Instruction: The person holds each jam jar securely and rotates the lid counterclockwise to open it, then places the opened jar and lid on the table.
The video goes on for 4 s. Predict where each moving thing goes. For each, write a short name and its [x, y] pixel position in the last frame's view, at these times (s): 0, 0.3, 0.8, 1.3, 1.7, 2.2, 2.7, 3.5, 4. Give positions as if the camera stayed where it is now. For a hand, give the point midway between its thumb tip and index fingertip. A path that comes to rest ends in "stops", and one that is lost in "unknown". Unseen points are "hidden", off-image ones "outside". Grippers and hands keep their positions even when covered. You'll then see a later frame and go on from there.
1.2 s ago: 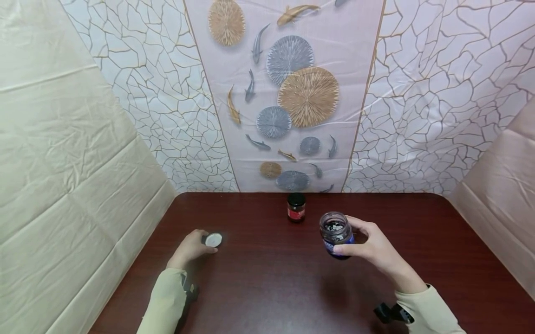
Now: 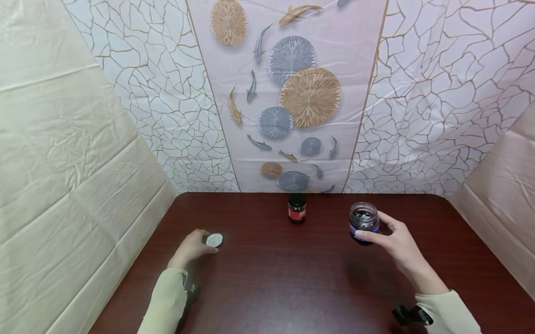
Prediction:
open jam jar with blue label: [364, 224] [372, 224] [385, 225] [394, 230] [399, 232] [405, 234] [409, 238] [409, 241] [409, 242]
right hand: [363, 220] [371, 219] [384, 220] [393, 224] [396, 228] [404, 230] [410, 231] [412, 235] [411, 236]

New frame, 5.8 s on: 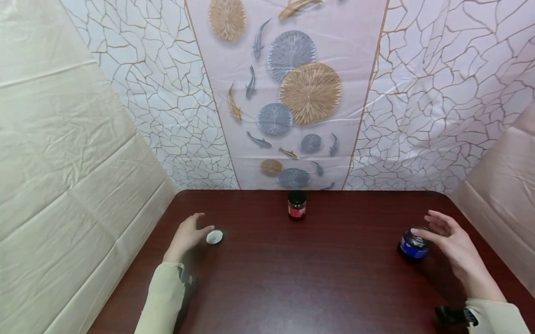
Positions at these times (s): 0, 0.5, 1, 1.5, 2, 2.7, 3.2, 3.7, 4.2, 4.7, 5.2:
jam jar with red label and black lid: [297, 205] [297, 205] [297, 205] [297, 205] [297, 205] [297, 205] [297, 204] [297, 204] [299, 196] [305, 184] [307, 181]
left hand: [214, 219] [225, 213] [238, 211] [245, 212] [245, 212] [247, 213] [249, 214] [252, 216] [254, 217] stops
right hand: [422, 216] [404, 197] [370, 185] [343, 184] [319, 193] [305, 201] [301, 203] [299, 204] [301, 197] [305, 186] [306, 184]

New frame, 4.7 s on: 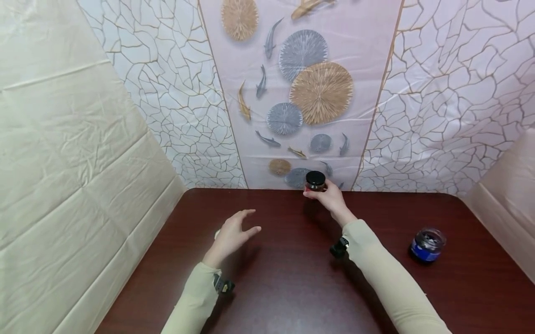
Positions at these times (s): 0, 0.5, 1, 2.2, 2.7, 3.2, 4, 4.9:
jam jar with red label and black lid: [314, 185] [316, 181] [317, 181] [308, 210] [306, 225] [305, 248] [303, 237] [303, 221]
right hand: [314, 187] [315, 184] [316, 184] [306, 210] [304, 226] [304, 250] [304, 240] [302, 221]

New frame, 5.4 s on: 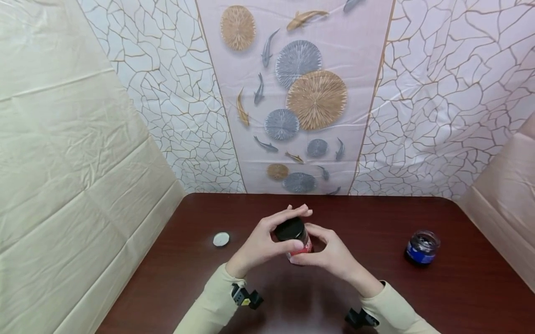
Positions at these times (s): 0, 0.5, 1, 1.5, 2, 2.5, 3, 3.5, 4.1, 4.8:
jam jar with red label and black lid: [294, 238] [294, 249] [294, 237] [296, 229] [298, 240] [296, 243] [296, 226] [297, 223] [300, 249] [298, 230]
left hand: [311, 224] [313, 241] [312, 229] [311, 215] [315, 225] [315, 229] [310, 210] [309, 206] [316, 238] [312, 217]
right hand: [295, 243] [296, 253] [294, 241] [296, 230] [299, 244] [297, 245] [296, 228] [298, 227] [303, 254] [297, 232]

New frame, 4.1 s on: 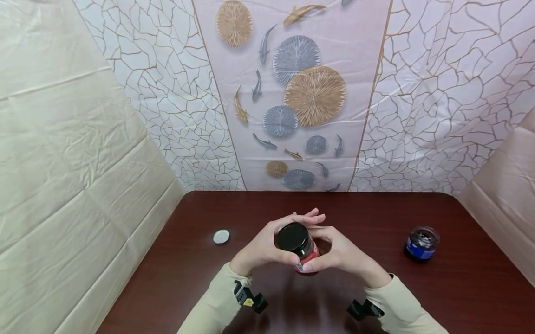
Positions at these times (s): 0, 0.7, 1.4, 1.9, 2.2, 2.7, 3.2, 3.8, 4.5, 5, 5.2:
jam jar with red label and black lid: [298, 247] [296, 228] [297, 219] [295, 246] [294, 238] [297, 223] [296, 246] [297, 231] [299, 248] [299, 230] [302, 236]
left hand: [314, 236] [311, 215] [308, 204] [308, 237] [311, 226] [310, 208] [311, 231] [311, 215] [312, 232] [311, 213] [307, 217]
right hand: [302, 252] [296, 230] [298, 223] [298, 249] [296, 240] [298, 225] [299, 250] [299, 237] [301, 251] [300, 237] [303, 240]

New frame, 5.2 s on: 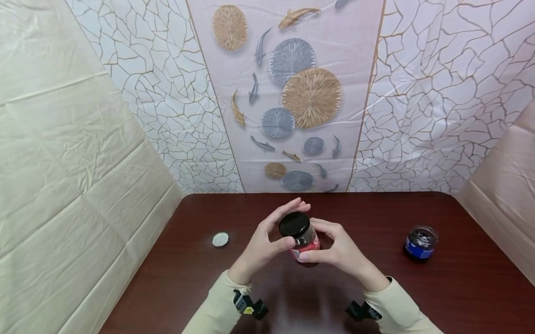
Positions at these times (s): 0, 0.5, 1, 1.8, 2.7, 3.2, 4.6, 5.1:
jam jar with red label and black lid: [300, 237] [300, 242] [300, 233] [300, 251] [302, 250] [299, 250] [293, 257] [298, 254]
left hand: [304, 218] [299, 226] [299, 220] [298, 238] [292, 238] [292, 235] [306, 242] [295, 238]
right hand: [301, 241] [302, 244] [301, 240] [301, 254] [303, 252] [301, 254] stops

